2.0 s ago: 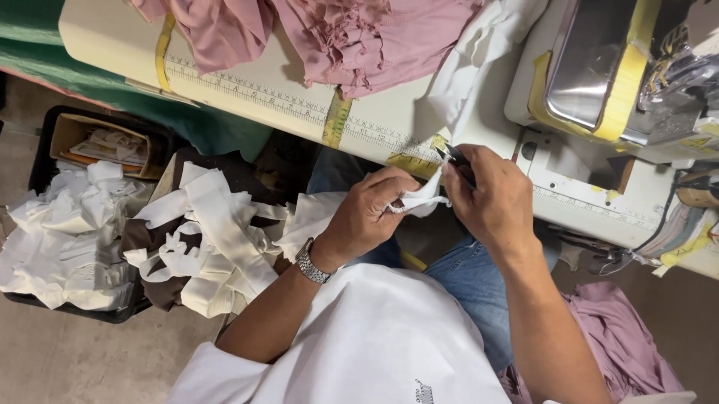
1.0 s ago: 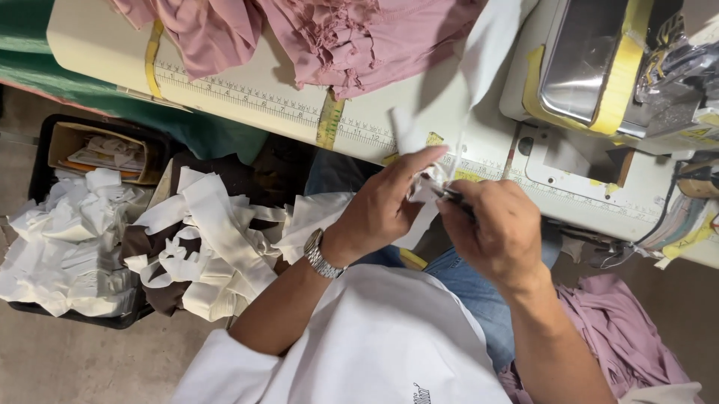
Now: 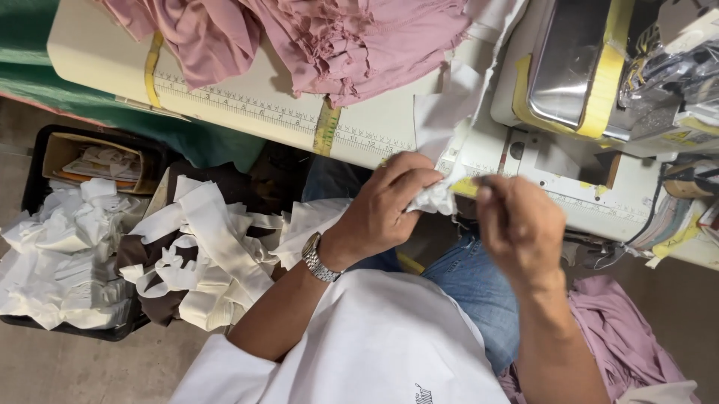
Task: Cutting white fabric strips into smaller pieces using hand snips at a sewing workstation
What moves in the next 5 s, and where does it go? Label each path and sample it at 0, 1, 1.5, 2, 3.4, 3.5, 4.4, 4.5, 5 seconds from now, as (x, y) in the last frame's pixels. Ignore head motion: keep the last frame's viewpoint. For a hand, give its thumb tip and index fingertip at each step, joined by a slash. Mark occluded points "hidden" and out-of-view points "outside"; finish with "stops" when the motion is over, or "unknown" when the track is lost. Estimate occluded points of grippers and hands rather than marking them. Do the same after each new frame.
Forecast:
black thread snips: (483, 185) (511, 189) (496, 217) (491, 222) (489, 184) (487, 169) (470, 166) (470, 172) (493, 169)
chain of white fabric strips: (455, 101) (454, 103) (484, 40) (445, 121) (458, 88) (463, 94) (471, 78) (470, 83) (465, 101)
bunch of white fabric pieces: (433, 198) (368, 222) hidden hidden hidden hidden hidden hidden hidden
bunch of white fabric pieces: hidden hidden hidden (379, 238) (426, 178) (428, 187) (425, 217) (419, 228) (430, 198)
left hand: (418, 194)/(441, 180) (362, 245)/(376, 231) (482, 87)/(470, 51) (393, 221)/(395, 220) (429, 174)/(437, 170) (423, 188)/(437, 188) (409, 232)/(426, 217) (402, 235)/(429, 213) (422, 201)/(426, 195)
right hand: (483, 193)/(480, 185) (500, 191)/(512, 183) (479, 215)/(482, 200) (480, 224)/(486, 210) (485, 191)/(485, 184) (478, 179)/(494, 168) (464, 170)/(474, 159) (466, 179)/(475, 166) (488, 178)/(502, 169)

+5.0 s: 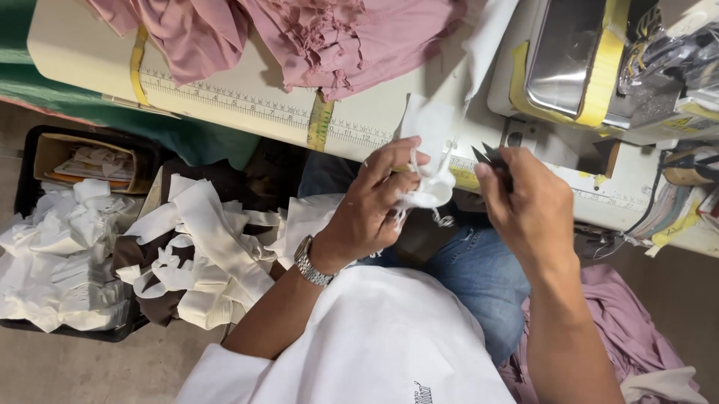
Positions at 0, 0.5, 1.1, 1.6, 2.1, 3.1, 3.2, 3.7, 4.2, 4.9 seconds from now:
black thread snips: (491, 159) (450, 217) (452, 159) (513, 153) (505, 163) (437, 199) (438, 202) (432, 211) (432, 174) (443, 199)
chain of white fabric strips: (461, 90) (453, 108) (453, 92) (464, 79) (464, 79) (420, 122) (420, 124) (436, 123) (449, 122) (453, 128)
bunch of white fabric pieces: (427, 191) (429, 200) (423, 205) (349, 298) hidden hidden hidden hidden hidden hidden
bunch of white fabric pieces: hidden hidden hidden hidden hidden (411, 222) (412, 224) (425, 189) (411, 215) (427, 196)
left hand: (419, 194)/(422, 187) (425, 196)/(451, 148) (413, 205)/(429, 192) (334, 307)/(354, 289) (410, 231)/(417, 199) (409, 221)/(421, 212) (410, 224)/(422, 216) (419, 196)/(424, 180) (400, 226)/(390, 228) (429, 191)/(453, 145)
right hand: (486, 169)/(500, 159) (440, 220)/(446, 205) (451, 168)/(457, 161) (505, 159)/(519, 155) (496, 167)/(503, 161) (430, 207)/(439, 194) (432, 211)/(438, 197) (434, 217)/(429, 207) (431, 181)/(436, 173) (433, 203)/(438, 192)

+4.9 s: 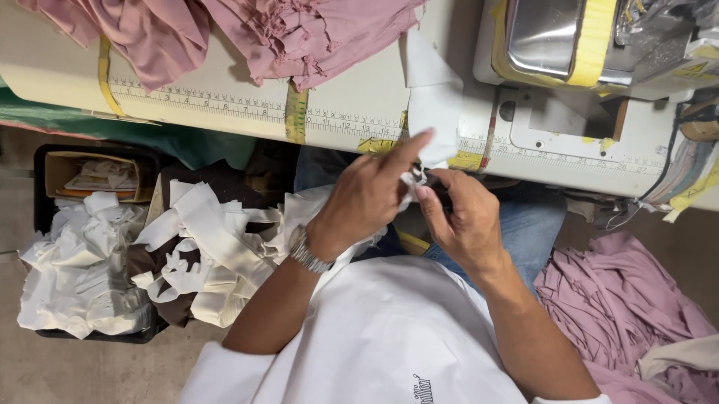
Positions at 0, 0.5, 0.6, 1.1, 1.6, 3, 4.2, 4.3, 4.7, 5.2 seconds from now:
black thread snips: (431, 183) (528, 160) (519, 152) (508, 127) (516, 125) (379, 159) (424, 165) (456, 137) (417, 157) (467, 155)
chain of white fabric strips: (433, 107) outside outside outside outside (371, 77) (418, 31) (414, 37) (417, 62) (426, 91)
bunch of white fabric pieces: (411, 183) (307, 278) (344, 216) hidden hidden hidden hidden hidden hidden hidden
bunch of white fabric pieces: hidden hidden hidden hidden hidden (352, 212) (395, 165) (378, 166) (371, 203) (382, 186)
left hand: (415, 176)/(432, 126) (303, 301)/(318, 268) (353, 251)/(341, 246) (422, 114)/(431, 90) (449, 23)/(457, 7) (351, 199)/(364, 185) (384, 157)/(400, 135) (370, 170)/(377, 156) (372, 204)/(383, 180) (366, 188)/(394, 176)
right hand: (421, 188)/(426, 176) (515, 165)/(532, 149) (503, 154)/(522, 135) (490, 133)/(516, 106) (502, 126)/(528, 107) (375, 169)/(382, 151) (418, 169)/(417, 158) (442, 145)/(452, 134) (408, 160)/(417, 143) (458, 168)/(471, 151)

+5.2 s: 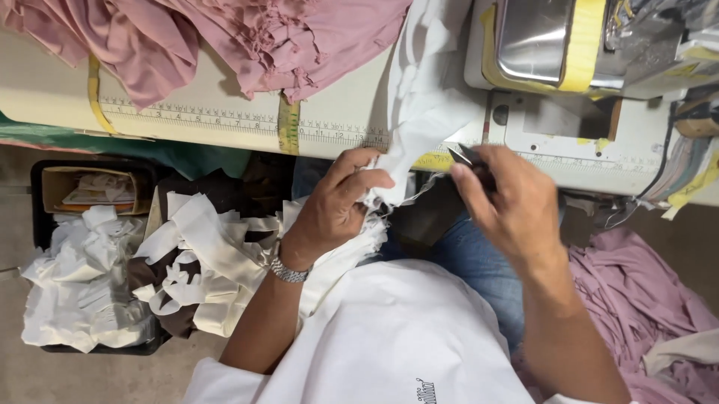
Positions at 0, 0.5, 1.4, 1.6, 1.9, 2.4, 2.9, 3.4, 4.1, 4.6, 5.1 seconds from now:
black thread snips: (467, 158) (414, 211) (447, 200) (450, 187) (454, 178) (403, 159) (452, 134) (456, 112) (498, 114) (501, 168) (426, 175)
chain of white fabric strips: (424, 95) (419, 101) (445, 144) (429, 132) (424, 140) (428, 117) (425, 96) (438, 41) (438, 41) (435, 89) (421, 89)
bunch of white fabric pieces: (382, 193) (388, 214) (370, 212) (359, 201) (341, 213) (375, 228) (391, 189) (336, 215) hidden hidden hidden
left hand: (366, 195)/(393, 182) (365, 225)/(392, 230) (360, 219)/(389, 195) (342, 212)/(375, 188) (341, 214)/(339, 198) (368, 229)/(384, 221) (372, 187)/(393, 167) (299, 254)/(318, 233) (405, 171)/(408, 142) (412, 159)/(415, 153) (389, 186)/(392, 151)
right hand: (459, 172)/(472, 154) (424, 222)/(426, 216) (460, 213)/(450, 201) (460, 203)/(451, 187) (451, 190)/(459, 176) (402, 171)/(409, 156) (452, 148)/(461, 136) (454, 122)/(461, 122) (491, 123)/(503, 118) (489, 175)/(497, 159) (415, 182)/(423, 167)

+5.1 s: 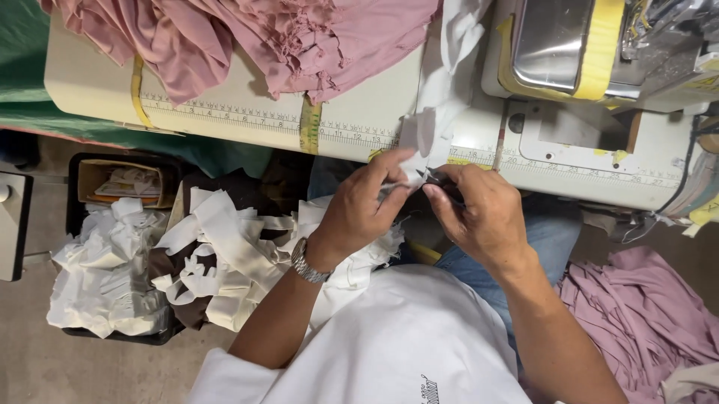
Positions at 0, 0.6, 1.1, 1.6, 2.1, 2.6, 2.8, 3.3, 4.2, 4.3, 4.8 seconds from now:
black thread snips: (442, 181) (465, 176) (452, 172) (468, 148) (442, 176) (452, 160) (433, 190) (456, 152) (445, 168) (442, 175) (468, 142)
chain of white fabric strips: (440, 95) (440, 100) (439, 109) (432, 101) (442, 90) (428, 96) (431, 98) (439, 94) (438, 118) (437, 127) (427, 138)
bunch of white fabric pieces: (411, 171) (420, 172) (417, 194) (410, 201) (427, 176) (411, 201) (417, 187) (413, 207) (401, 196) (408, 184) (406, 191)
left hand: (404, 190)/(410, 155) (405, 175)/(427, 158) (407, 189)/(422, 186) (400, 198)/(425, 194) (416, 167)/(443, 149) (394, 213)/(414, 183) (403, 182)/(435, 158) (388, 223)/(413, 199) (384, 201)/(414, 175) (397, 187)/(426, 141) (388, 189)/(417, 175)
right hand: (430, 187)/(439, 172) (460, 183)/(470, 173) (444, 178)/(452, 163) (465, 159)/(477, 151) (439, 183)/(441, 174) (444, 169)/(455, 154) (434, 202)/(436, 191) (450, 160)/(463, 149) (436, 171)/(445, 161) (431, 183)/(440, 171) (464, 155)/(478, 146)

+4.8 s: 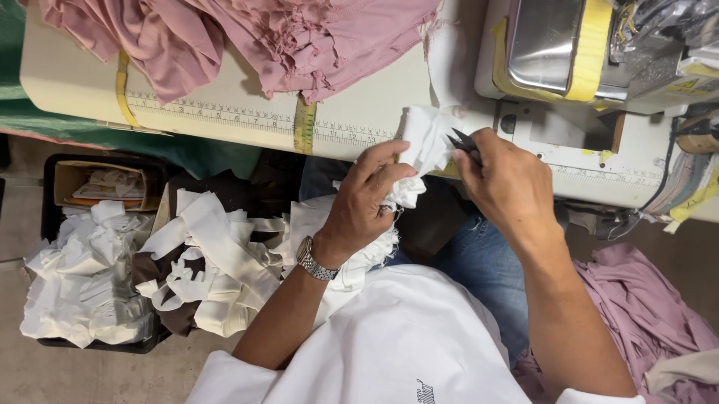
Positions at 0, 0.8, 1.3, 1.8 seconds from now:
black thread snips: (464, 143) (476, 145) (460, 117) (525, 177)
chain of white fabric strips: (428, 137) (438, 117) (412, 194) hidden
bunch of white fabric pieces: (404, 191) (412, 173) (361, 212) (369, 219)
left hand: (387, 189)/(416, 175) (393, 182)/(419, 162) (357, 214)/(365, 192) (368, 254)/(378, 225)
right hand: (460, 155)/(474, 146) (478, 147)/(474, 154) (459, 129)/(468, 112) (513, 186)/(534, 157)

